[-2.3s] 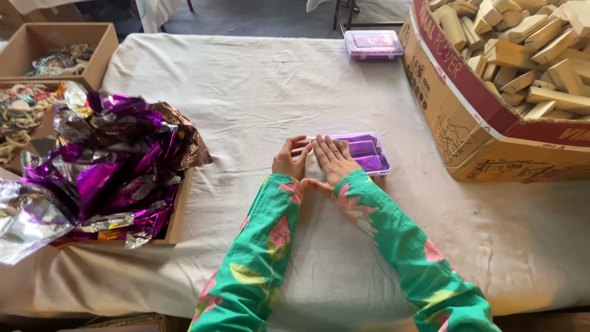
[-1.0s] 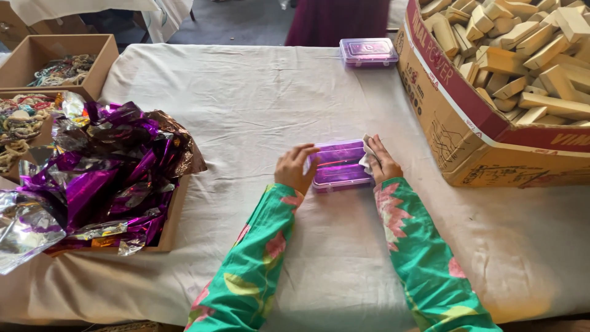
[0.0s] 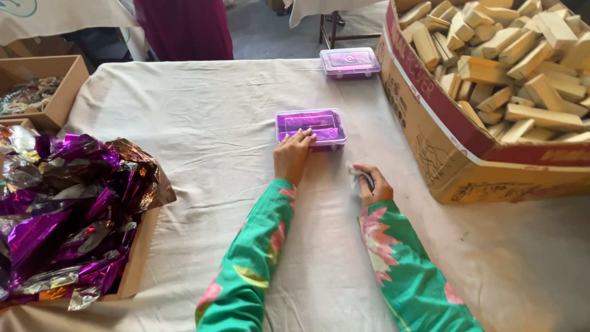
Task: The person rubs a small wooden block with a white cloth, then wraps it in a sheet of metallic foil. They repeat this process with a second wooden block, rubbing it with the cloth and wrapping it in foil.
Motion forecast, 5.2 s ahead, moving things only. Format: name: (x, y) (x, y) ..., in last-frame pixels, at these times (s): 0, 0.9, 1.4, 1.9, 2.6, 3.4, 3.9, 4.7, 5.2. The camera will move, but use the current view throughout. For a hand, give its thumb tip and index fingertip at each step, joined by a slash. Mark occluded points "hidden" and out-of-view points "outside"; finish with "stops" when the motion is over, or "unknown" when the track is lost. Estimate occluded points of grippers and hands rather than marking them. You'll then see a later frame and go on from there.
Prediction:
clear plastic case with purple contents: (310, 128) (293, 111) (287, 73) (286, 56) (291, 61) stops
white cloth: (356, 177) hidden hidden hidden hidden (312, 178) (312, 172) (323, 184) (315, 179)
left hand: (309, 145)/(314, 135) (295, 129)/(287, 120) (288, 129)/(283, 123) (288, 128)/(283, 122) (292, 133)/(285, 128) (305, 162)/(298, 169) (306, 168)/(296, 159) (316, 182)/(305, 174) (312, 176)/(311, 164)
right hand: (365, 176)/(358, 166) (317, 155)/(315, 123) (303, 109)/(301, 82) (293, 92)/(300, 63) (313, 175)/(325, 158) (317, 173)/(317, 160) (321, 173)/(324, 152) (328, 176)/(328, 149) (483, 60)/(495, 36)

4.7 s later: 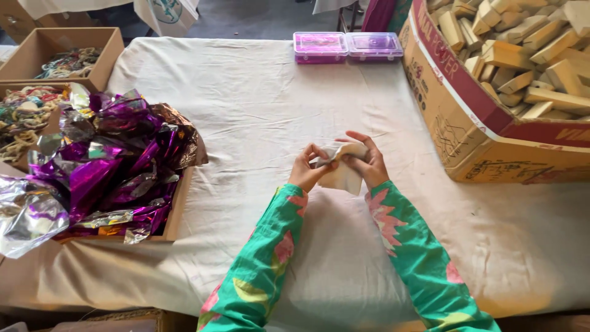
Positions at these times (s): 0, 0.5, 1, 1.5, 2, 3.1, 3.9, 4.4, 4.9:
white cloth: (341, 167) (334, 163) (332, 159) (333, 161) (331, 161) (329, 161) (301, 140) (313, 141) (360, 146)
small wooden block: hidden hidden hidden hidden hidden hidden (407, 91) (326, 155) (321, 152)
small wooden block: hidden hidden hidden hidden hidden hidden (399, 82) (330, 132) (325, 133)
left hand: (335, 165)/(324, 157) (331, 159)/(330, 148) (332, 157)/(329, 143) (333, 160)/(331, 147) (330, 159)/(329, 148) (330, 161)/(330, 151) (308, 140)/(298, 128) (314, 142)/(307, 126) (307, 159)/(306, 136)
right hand: (347, 159)/(348, 134) (507, 50)/(520, 27) (502, 61)/(520, 52) (495, 90)/(498, 81) (537, 45)/(553, 34) (502, 78)/(499, 68) (427, 109)/(422, 98) (333, 150)/(341, 129) (368, 144)/(368, 135)

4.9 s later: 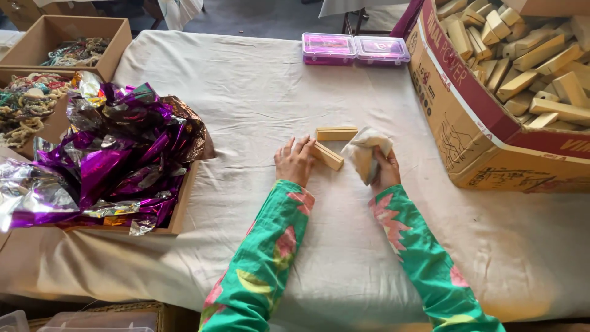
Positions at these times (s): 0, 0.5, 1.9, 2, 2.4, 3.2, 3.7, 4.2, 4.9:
white cloth: (365, 150) (341, 159) (358, 157) (347, 162) (354, 161) (357, 158) (347, 163) (343, 163) (355, 161)
small wooden block: (326, 155) (330, 170) (339, 167) (333, 168) (336, 167) (337, 168) (335, 169) (341, 167) (340, 169)
left hand: (312, 161)/(312, 138) (337, 177)/(330, 169) (331, 175)/(324, 164) (332, 174)/(324, 164) (331, 175)/(323, 165) (331, 176)/(323, 165) (332, 176)/(325, 164) stops
right hand: (374, 149)/(373, 140) (344, 167)/(341, 163) (367, 165)/(356, 151) (353, 174)/(339, 160) (355, 175)/(346, 158) (359, 170)/(351, 157) (352, 175)/(341, 161) (349, 177)/(338, 166) (362, 170)/(352, 159)

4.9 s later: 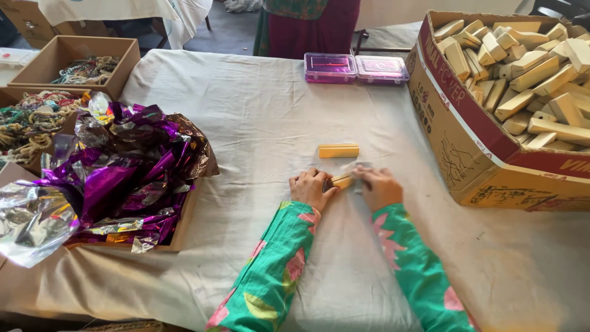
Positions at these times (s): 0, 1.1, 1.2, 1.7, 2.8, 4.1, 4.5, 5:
white cloth: (358, 172) (357, 170) (346, 173) (339, 175) (360, 167) (360, 165) (349, 167) (356, 164)
right hand: (365, 181)/(355, 171) (361, 180)/(353, 170) (349, 187)/(339, 176) (346, 188)/(335, 179) (370, 177)/(362, 167) (368, 174)/(359, 163) (359, 179)/(347, 166) (362, 175)/(352, 165)

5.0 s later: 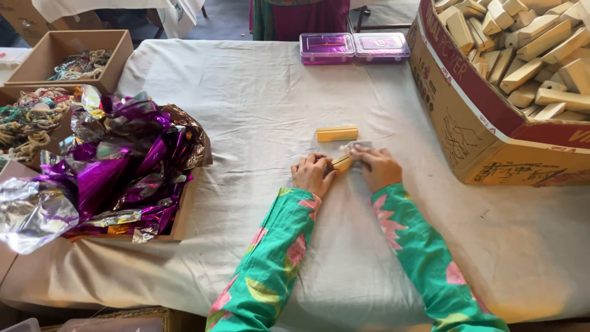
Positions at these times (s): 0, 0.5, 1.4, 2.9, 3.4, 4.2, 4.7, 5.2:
white cloth: (357, 150) (353, 151) (350, 153) (356, 148) (357, 149) (357, 153) (343, 159) (341, 160)
left hand: (336, 173)/(330, 161) (337, 169)/(325, 144) (338, 170)/(325, 143) (339, 172)/(328, 143) (338, 172)/(327, 143) (346, 175)/(338, 148) (338, 168)/(332, 165) (331, 172)/(331, 148)
right hand: (363, 162)/(352, 151) (362, 164)/(348, 152) (358, 167)/(346, 154) (366, 161)/(357, 150) (364, 162)/(356, 151) (367, 161)/(357, 150) (351, 169)/(338, 160) (350, 174)/(336, 164)

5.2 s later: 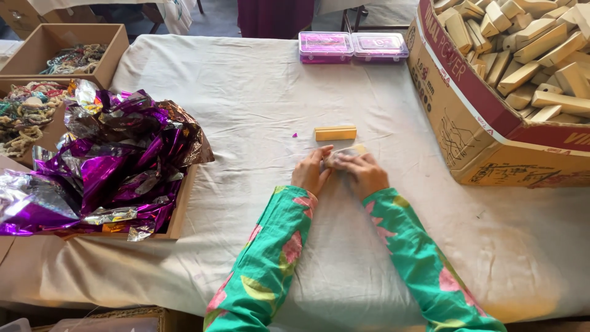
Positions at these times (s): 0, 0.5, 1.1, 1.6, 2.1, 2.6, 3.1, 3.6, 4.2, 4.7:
white cloth: (341, 158) (337, 161) (337, 158) (339, 158) (342, 156) (360, 151) (361, 149) (358, 151) (336, 160) (340, 157)
right hand: (350, 171)/(336, 161) (345, 173)/(332, 163) (340, 174)/(327, 164) (343, 171)/(333, 162) (349, 170)/(339, 159) (368, 159)/(361, 151) (368, 157)/(361, 149) (362, 163)/(355, 153) (339, 171)/(329, 164) (346, 169)/(340, 161)

